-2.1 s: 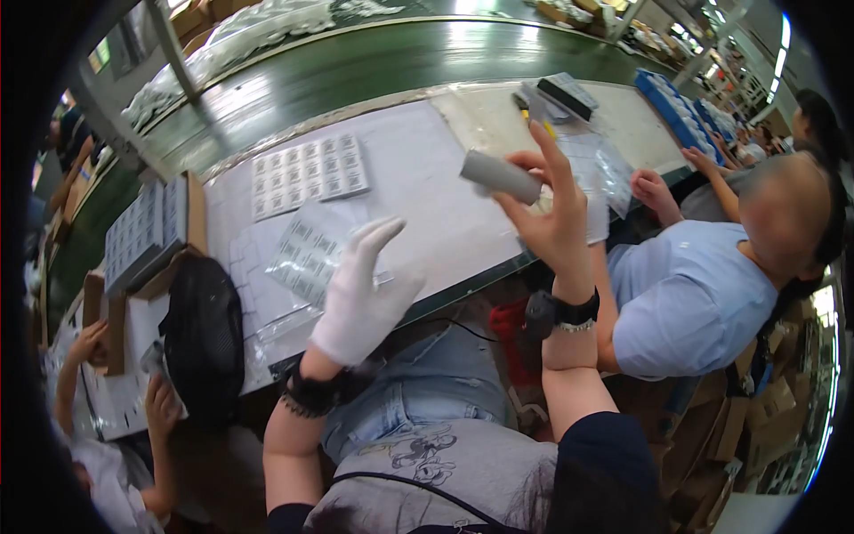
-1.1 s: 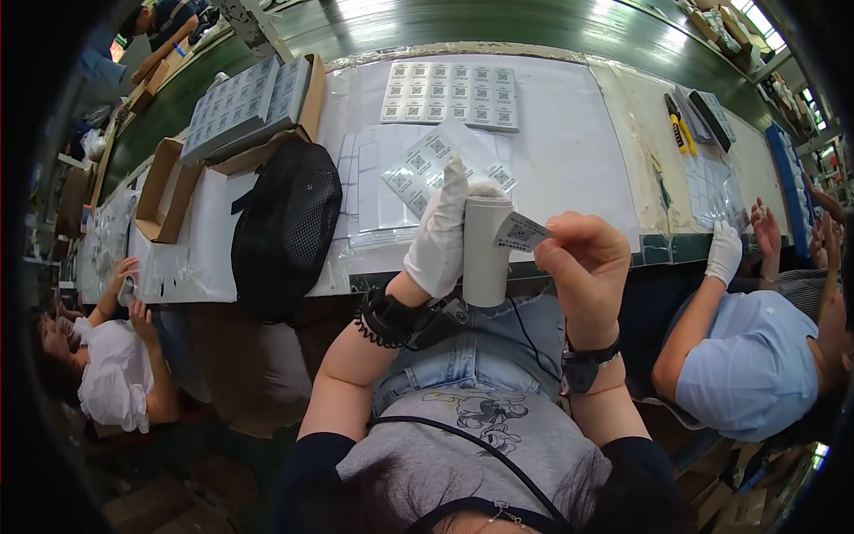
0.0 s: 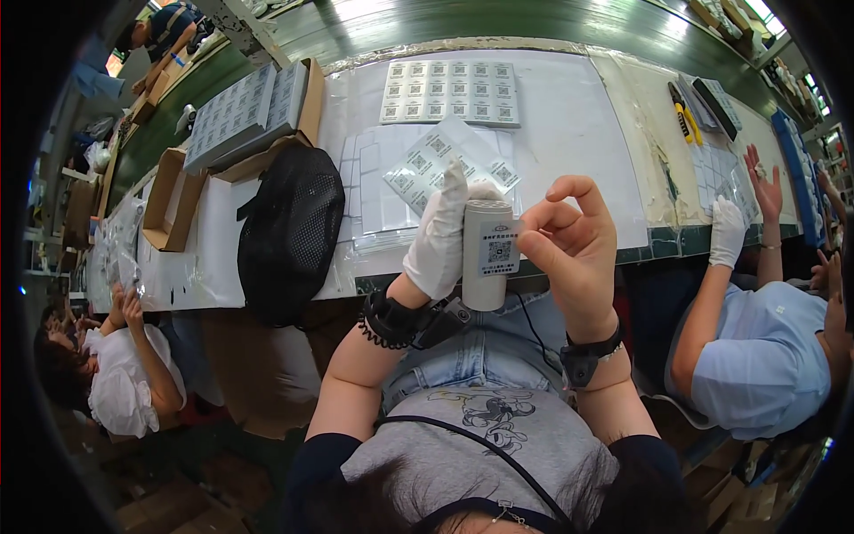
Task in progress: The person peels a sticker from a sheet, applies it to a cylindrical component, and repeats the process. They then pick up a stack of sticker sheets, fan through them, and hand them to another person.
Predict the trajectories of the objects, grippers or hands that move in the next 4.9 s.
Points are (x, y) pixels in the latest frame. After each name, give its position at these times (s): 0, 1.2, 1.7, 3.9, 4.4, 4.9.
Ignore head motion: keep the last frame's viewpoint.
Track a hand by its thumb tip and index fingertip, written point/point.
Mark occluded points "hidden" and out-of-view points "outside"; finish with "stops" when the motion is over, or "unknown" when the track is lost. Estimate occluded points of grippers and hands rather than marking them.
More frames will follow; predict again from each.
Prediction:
gray cylindrical component: (486, 254) (459, 234) (462, 244) (439, 261) (473, 251) (462, 266)
QR code sticker: (499, 248) (460, 228) (463, 239) (442, 256) (475, 251) (469, 244)
left hand: (440, 158)/(503, 220) (408, 170)/(468, 196) (405, 180)/(463, 204) (436, 224)/(452, 216) (480, 219)/(478, 218) (464, 227)/(460, 238)
right hand: (522, 241)/(541, 193) (519, 252)/(527, 186) (460, 308)/(496, 194) (586, 194)/(583, 179) (675, 177)/(690, 156) (634, 158)/(629, 114)

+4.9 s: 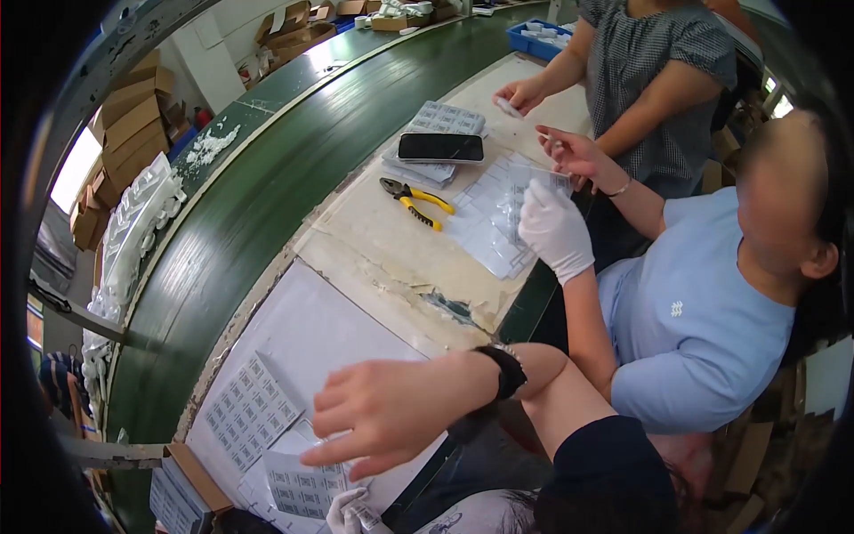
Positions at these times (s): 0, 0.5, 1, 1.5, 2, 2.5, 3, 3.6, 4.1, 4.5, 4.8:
gray cylindrical component: (370, 521) outside hidden hidden hidden outside outside outside outside stops
left hand: (342, 512)/(354, 495) (318, 527)/(345, 502) outside outside outside outside outside outside outside outside outside
right hand: (351, 462)/(308, 450) (379, 450)/(346, 433) (340, 388)/(289, 350) outside outside outside outside (152, 492)/(127, 490) outside (328, 509)/(276, 513) (378, 495)/(320, 481)

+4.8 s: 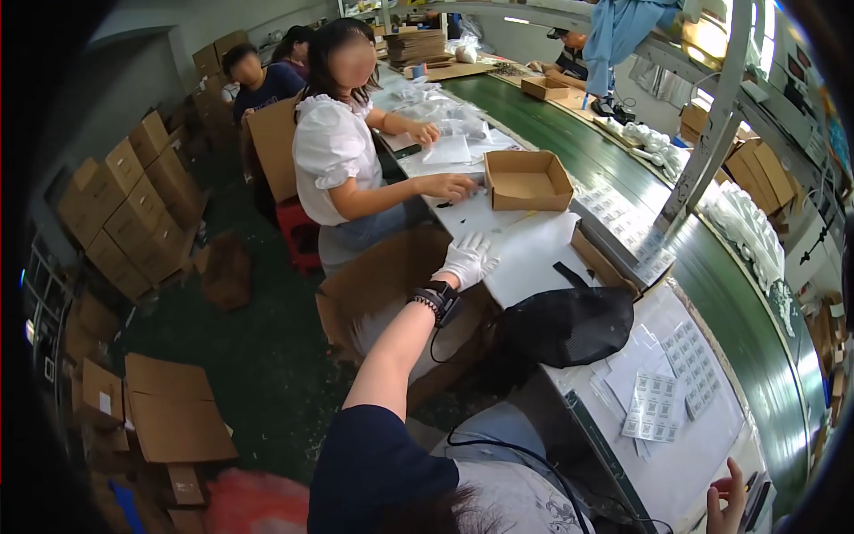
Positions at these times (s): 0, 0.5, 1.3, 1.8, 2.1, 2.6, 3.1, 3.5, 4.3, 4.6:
left hand: (494, 262)/(484, 238) (489, 273)/(486, 252) (486, 270)/(482, 250) (482, 270)/(480, 248) (483, 269)/(483, 247) (484, 270)/(483, 248) (501, 218)/(506, 207) (532, 287)/(536, 291) (525, 281)/(534, 285) (524, 280)/(532, 285)
right hand: (714, 491)/(731, 461) (680, 507)/(693, 486) (664, 475)/(668, 467) stops

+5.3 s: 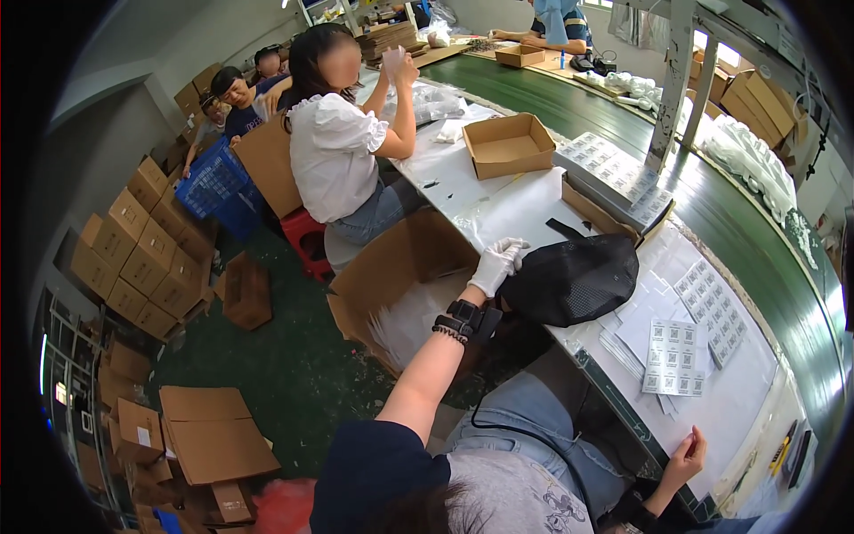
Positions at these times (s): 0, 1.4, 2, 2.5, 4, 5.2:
partly used QR sticker sheet: (675, 358) (675, 358) (675, 358) (675, 358) (674, 365) (669, 403)
left hand: (518, 242)/(528, 246) (520, 245)/(527, 249) (518, 243)/(526, 247) (505, 241)/(510, 241) (638, 394)/(646, 362) (635, 390)/(644, 385)
right hand: (693, 437)/(697, 428) (692, 438)/(695, 429) (692, 438)/(695, 429) (686, 438)/(690, 428) (681, 406)/(686, 395) (674, 463)/(676, 443)

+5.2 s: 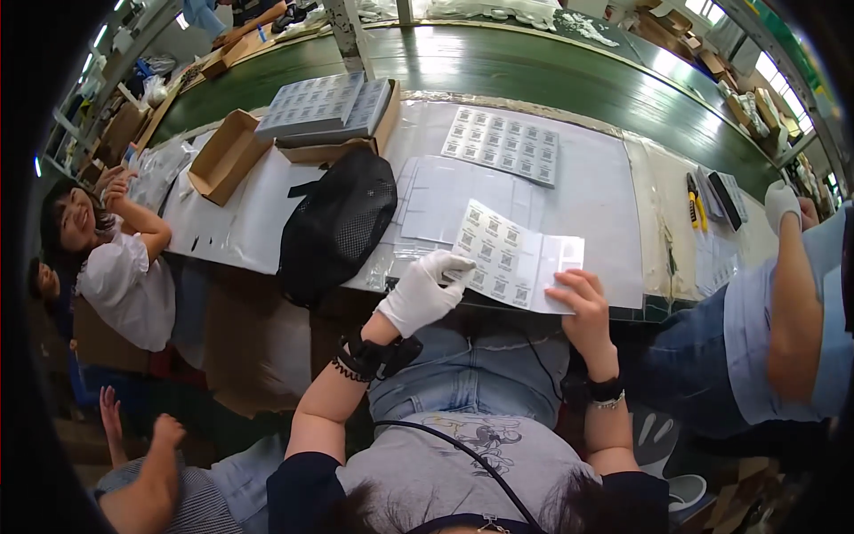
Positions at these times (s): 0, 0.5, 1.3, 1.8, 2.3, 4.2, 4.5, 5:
partly used QR sticker sheet: (518, 259) (502, 270) (507, 255) (439, 172) (424, 181) (460, 135) (466, 138) (463, 142)
left hand: (465, 279)/(470, 268) (458, 265)/(442, 226) (458, 256)/(459, 245) (387, 194)/(391, 181) (373, 201)/(377, 194) (409, 133)/(412, 124) (426, 133)/(427, 122) (425, 136)/(425, 128)
right hand: (574, 305)/(557, 289) (562, 313)/(546, 299) (578, 282)/(578, 260) (693, 222)/(680, 207) (645, 218)/(632, 202) (519, 155)/(519, 156) (531, 157)/(534, 156) (526, 161)/(526, 162)

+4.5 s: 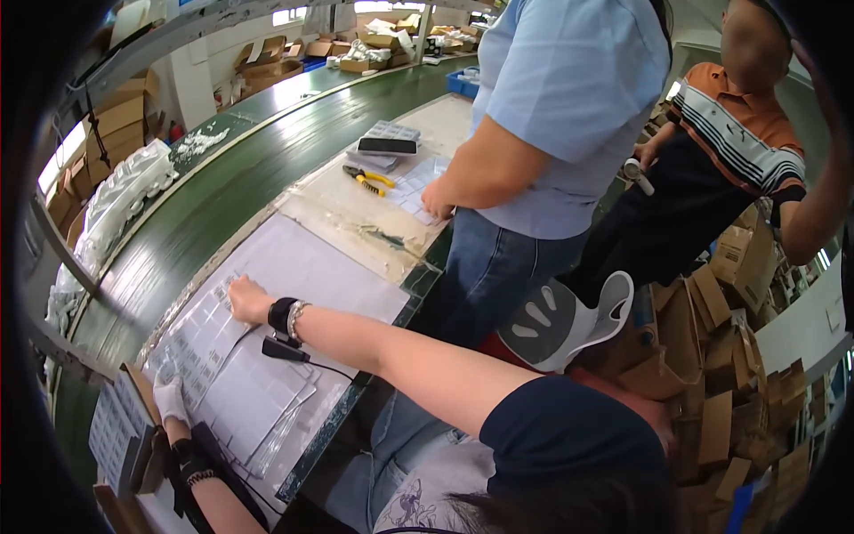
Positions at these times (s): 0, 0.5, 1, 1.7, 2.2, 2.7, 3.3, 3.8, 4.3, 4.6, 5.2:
right hand: (238, 305)/(239, 301) (238, 313)/(239, 313) (239, 310)/(240, 309) (232, 313)/(232, 314) (243, 307)/(242, 306) (234, 312)/(239, 318) (239, 335)/(242, 322) (242, 335)/(239, 322) (244, 336)/(237, 322) (239, 348)/(233, 322) (238, 337)/(235, 323)

